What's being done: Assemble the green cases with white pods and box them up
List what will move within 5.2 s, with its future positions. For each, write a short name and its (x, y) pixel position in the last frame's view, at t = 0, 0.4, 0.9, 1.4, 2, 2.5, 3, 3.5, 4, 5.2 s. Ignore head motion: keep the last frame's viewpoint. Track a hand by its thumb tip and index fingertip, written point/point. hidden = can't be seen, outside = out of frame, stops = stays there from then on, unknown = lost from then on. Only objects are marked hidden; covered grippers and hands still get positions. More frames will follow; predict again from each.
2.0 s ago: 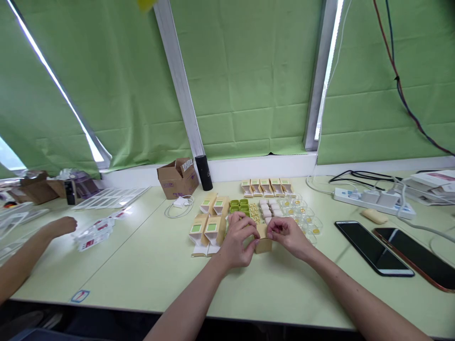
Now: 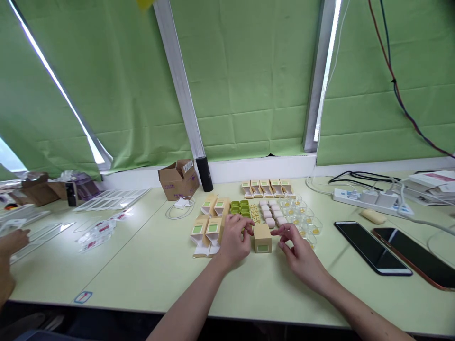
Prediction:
small tan box with green label: (262, 240) (262, 239) (264, 238) (241, 186) (237, 192) hidden hidden hidden (231, 188) (231, 188)
green case: hidden hidden hidden (232, 239) (232, 239) (232, 239) (232, 239) (232, 239) (232, 239) (243, 212)
left hand: (245, 234)/(255, 228) (242, 232)/(251, 225) (266, 242)/(268, 223) (240, 190)/(243, 179) (233, 193)/(237, 187) (240, 202)/(241, 192) (242, 195)/(238, 188) (240, 194)/(237, 179) (232, 209)/(235, 206) (243, 213)/(248, 213)
right hand: (281, 242)/(278, 233) (295, 205)/(297, 201) (294, 199)/(296, 194) (289, 205)/(291, 199) (284, 209)/(285, 202) (282, 212)/(283, 203) (273, 222)/(272, 215) (264, 248)/(262, 244) (263, 247)/(262, 250) (261, 238)/(258, 231)

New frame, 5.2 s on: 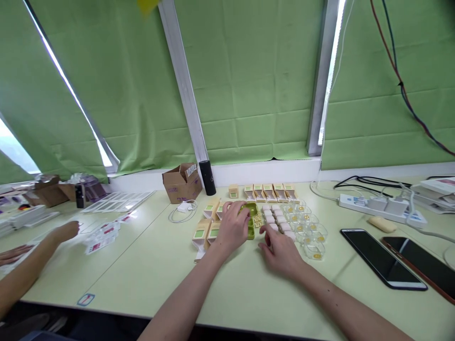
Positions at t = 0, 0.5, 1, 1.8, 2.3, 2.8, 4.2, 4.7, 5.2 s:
green case: (245, 217) (260, 226) (262, 224) (263, 225) (264, 223) (263, 226) (245, 211) (247, 212) (254, 217)
left hand: (246, 218)/(251, 218) (255, 234)/(259, 225) (258, 232)/(257, 219) (256, 218)/(260, 227) (258, 219)/(263, 234) (261, 237)/(265, 215) (249, 219)/(241, 205) (252, 221)/(244, 206) (257, 225)/(250, 209)
right hand: (264, 244)/(261, 237) (267, 232)/(267, 216) (268, 234)/(272, 219) (266, 233)/(265, 217) (265, 231)/(266, 219) (263, 232)/(264, 219) (265, 229)/(261, 234) (265, 222)/(269, 221) (272, 218)/(271, 218)

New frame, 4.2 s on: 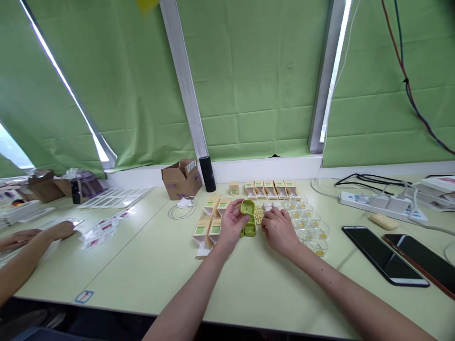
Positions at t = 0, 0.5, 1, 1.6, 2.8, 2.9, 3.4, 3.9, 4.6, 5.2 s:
green case: (247, 207) (249, 209) (256, 213) (260, 218) (261, 222) (262, 222) (262, 224) (263, 225) (261, 220) (266, 220)
left hand: (252, 215)/(243, 201) (255, 217)/(246, 202) (259, 222)/(252, 206) (262, 227)/(257, 210) (267, 231)/(262, 213) (268, 232)/(263, 214) (269, 234)/(265, 215) (268, 236)/(266, 217) (261, 229)/(259, 211) (256, 220)/(257, 216)
right hand: (267, 225)/(263, 231) (268, 219)/(271, 217) (275, 215)/(274, 215) (272, 217)/(273, 217) (273, 222)/(267, 220) (272, 223)/(267, 220) (271, 224)/(267, 225) (269, 225)/(266, 227) (269, 229)/(264, 212) (270, 229)/(269, 214)

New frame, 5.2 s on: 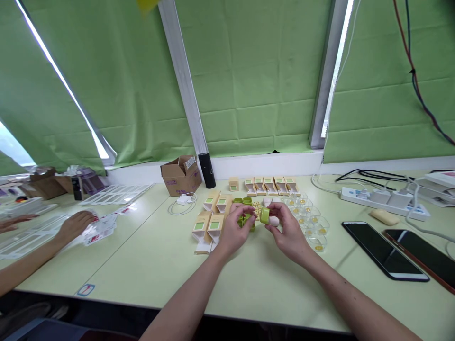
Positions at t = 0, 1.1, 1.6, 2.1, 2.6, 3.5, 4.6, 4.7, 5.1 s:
left hand: (255, 216)/(255, 212) (260, 218)/(256, 221) (257, 216)/(253, 220) (261, 224)/(260, 208) (259, 225)/(262, 206) (258, 224)/(262, 209) (259, 223)/(261, 208) (259, 223)/(261, 208) (254, 216)/(253, 209)
right hand: (268, 224)/(268, 210) (266, 226)/(264, 212) (267, 225)/(266, 211) (269, 223)/(264, 208) (267, 223)/(264, 211) (269, 225)/(258, 216) (268, 224)/(258, 216) (268, 224)/(258, 217) (264, 228)/(263, 205)

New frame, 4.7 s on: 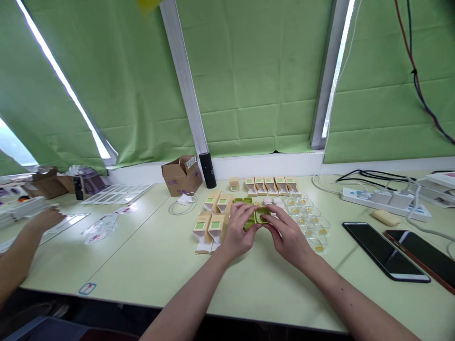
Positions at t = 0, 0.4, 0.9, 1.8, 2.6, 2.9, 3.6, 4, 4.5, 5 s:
green case: (262, 216) (260, 213) (259, 217) (265, 216) (252, 205) (253, 204) (250, 203) stops
white pod: hidden hidden hidden hidden (291, 229) (291, 229) (289, 227) (285, 218) (271, 201) (272, 203)
left hand: (260, 223)/(262, 208) (255, 216)/(253, 209) (255, 213)/(252, 217) (260, 225)/(268, 205) (254, 209)/(251, 198) (254, 209)/(251, 199) (252, 210)/(248, 197) (250, 209)/(246, 197) (247, 205)/(246, 201) (247, 206)/(251, 205)
right hand: (269, 224)/(259, 217) (264, 229)/(264, 205) (265, 228)/(260, 211) (269, 215)/(273, 206) (294, 196)/(293, 197) (291, 218)/(291, 214) (297, 228)/(292, 229) (287, 218)/(287, 215) (276, 199)/(270, 201) (275, 208)/(274, 200)

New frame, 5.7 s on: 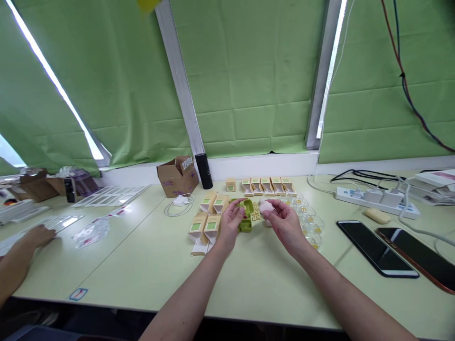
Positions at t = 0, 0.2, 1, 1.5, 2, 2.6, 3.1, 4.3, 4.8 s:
green case: (247, 207) (248, 208) (252, 210) stops
white pod: (266, 207) (264, 207) (260, 211) (261, 212) (261, 212) (262, 212) (257, 213) stops
left hand: (245, 208)/(245, 200) (247, 208)/(246, 200) (255, 214)/(251, 204) (260, 217)/(253, 207) (258, 217)/(253, 207) (259, 219)/(256, 202) (258, 215)/(256, 202) (257, 216)/(259, 203) (257, 213)/(259, 205)
right hand: (263, 210)/(266, 203) (263, 208)/(263, 201) (260, 210)/(258, 208) (259, 210)/(258, 208) (259, 211)/(258, 206) (259, 210)/(260, 211) (261, 219)/(257, 207) (262, 221)/(252, 209) (263, 220)/(252, 209)

